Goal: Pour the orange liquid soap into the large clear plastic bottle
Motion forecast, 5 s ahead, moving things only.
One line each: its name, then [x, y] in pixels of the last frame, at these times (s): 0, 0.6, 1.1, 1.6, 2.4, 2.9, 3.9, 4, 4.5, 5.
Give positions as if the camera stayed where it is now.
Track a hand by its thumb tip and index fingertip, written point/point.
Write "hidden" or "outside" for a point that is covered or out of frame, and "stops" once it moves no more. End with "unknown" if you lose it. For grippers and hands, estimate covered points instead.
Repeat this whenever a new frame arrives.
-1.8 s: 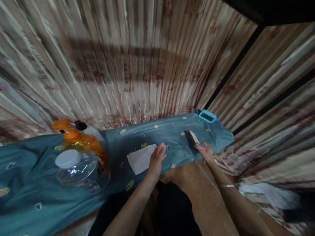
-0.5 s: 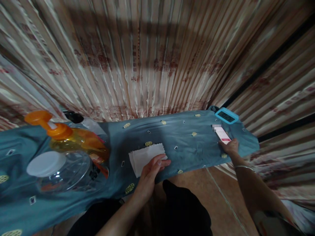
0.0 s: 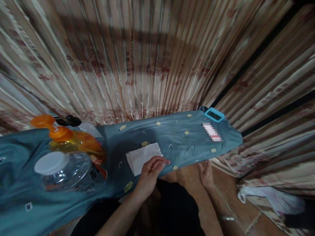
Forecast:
large clear plastic bottle: [75, 172] [75, 172] [75, 172] [76, 175] [81, 174] [82, 173] [83, 170] [84, 170] [82, 169] [86, 169]
white bottle cap: [52, 163] [52, 163] [52, 163] [59, 160] hidden hidden [32, 177] [32, 178] [26, 178] [26, 183]
left hand: [167, 160]/[168, 163] [161, 163]/[164, 167] [92, 213]/[95, 195] [98, 172]/[44, 167] [99, 172]/[65, 162] [98, 173]/[68, 162] [98, 172]/[67, 161] [99, 172]/[68, 161] [98, 171]/[65, 160] [99, 173]/[68, 161]

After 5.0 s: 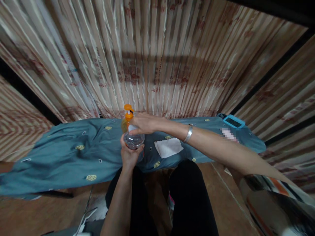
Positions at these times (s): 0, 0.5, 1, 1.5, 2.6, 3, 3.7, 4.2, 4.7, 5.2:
white bottle cap: [132, 128] [130, 130] [163, 131] [169, 148] [169, 148] [169, 148] hidden hidden hidden hidden
orange liquid soap bottle: [127, 125] [127, 125] [127, 125] [127, 125] [146, 126] [164, 129] [168, 141] [166, 152] [168, 155] [168, 157]
orange pump dispenser with tube: [128, 111] [128, 111] [128, 111] [128, 111] [153, 106] [177, 107] [174, 122] [169, 123] stops
left hand: [142, 145]/[126, 134] [142, 145]/[126, 134] [142, 145]/[126, 134] [142, 145]/[123, 134] [142, 145]/[126, 135] [149, 151]/[121, 137] [173, 147]/[164, 136] [172, 150]/[165, 139] [174, 152]/[169, 143] [175, 153]/[169, 142]
right hand: [129, 134]/[134, 130] [133, 134]/[132, 131] [158, 136]/[159, 133] [167, 147]/[168, 144] [147, 114]/[147, 112] [169, 116]/[169, 113] [163, 129]/[164, 128] [165, 132]/[167, 129] [166, 131]/[165, 128] [168, 131]/[168, 129]

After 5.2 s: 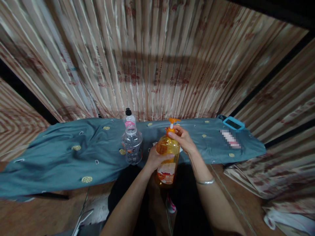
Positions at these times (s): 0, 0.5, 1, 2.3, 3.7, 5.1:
orange liquid soap bottle: [167, 160] [167, 161] [167, 161] [168, 161] [169, 157] [171, 153]
orange pump dispenser with tube: [171, 126] [173, 126] [173, 124] [200, 111] [241, 128] [201, 137]
right hand: [168, 132]/[168, 130] [168, 132]/[169, 132] [168, 131]/[170, 132] [192, 117]/[193, 117] [239, 122]/[238, 124] [200, 141]/[202, 139]

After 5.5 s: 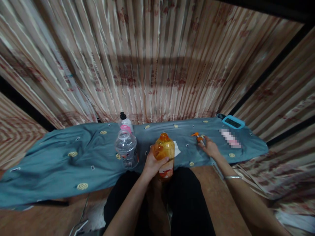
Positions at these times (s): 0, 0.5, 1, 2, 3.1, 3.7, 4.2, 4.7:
white bottle cap: hidden hidden hidden hidden [191, 143] [191, 147] [196, 149] [196, 149]
orange liquid soap bottle: [165, 155] [160, 149] [177, 135] [161, 140] [166, 138] stops
left hand: [169, 158]/[161, 148] [164, 152]/[156, 143] [154, 145]/[150, 138] unknown
right hand: [198, 143]/[200, 138] [160, 166]/[163, 147] [171, 144]/[174, 138] [160, 152]/[161, 144] [189, 146]/[191, 141] [187, 148]/[190, 141] [154, 169]/[154, 158] [128, 165]/[131, 148]

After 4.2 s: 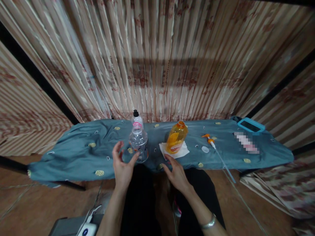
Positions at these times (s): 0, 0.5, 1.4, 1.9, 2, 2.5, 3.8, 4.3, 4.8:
large clear plastic bottle: [139, 144] [139, 141] [179, 151] [195, 158] [196, 158] [205, 159] [201, 159] [206, 161] [207, 162]
left hand: [140, 152]/[125, 143] [146, 147]/[135, 139] [191, 164]/[177, 143] [207, 169]/[194, 145] [207, 169]/[193, 143] [185, 141]/[167, 121] [182, 142]/[177, 130] [181, 141]/[177, 130] unknown
right hand: [162, 164]/[162, 154] [138, 157]/[142, 143] [188, 163]/[174, 162] [203, 179]/[190, 172] [205, 180]/[192, 172] [218, 180]/[203, 169] [218, 177]/[207, 172] [226, 187]/[215, 177] [226, 189]/[214, 177]

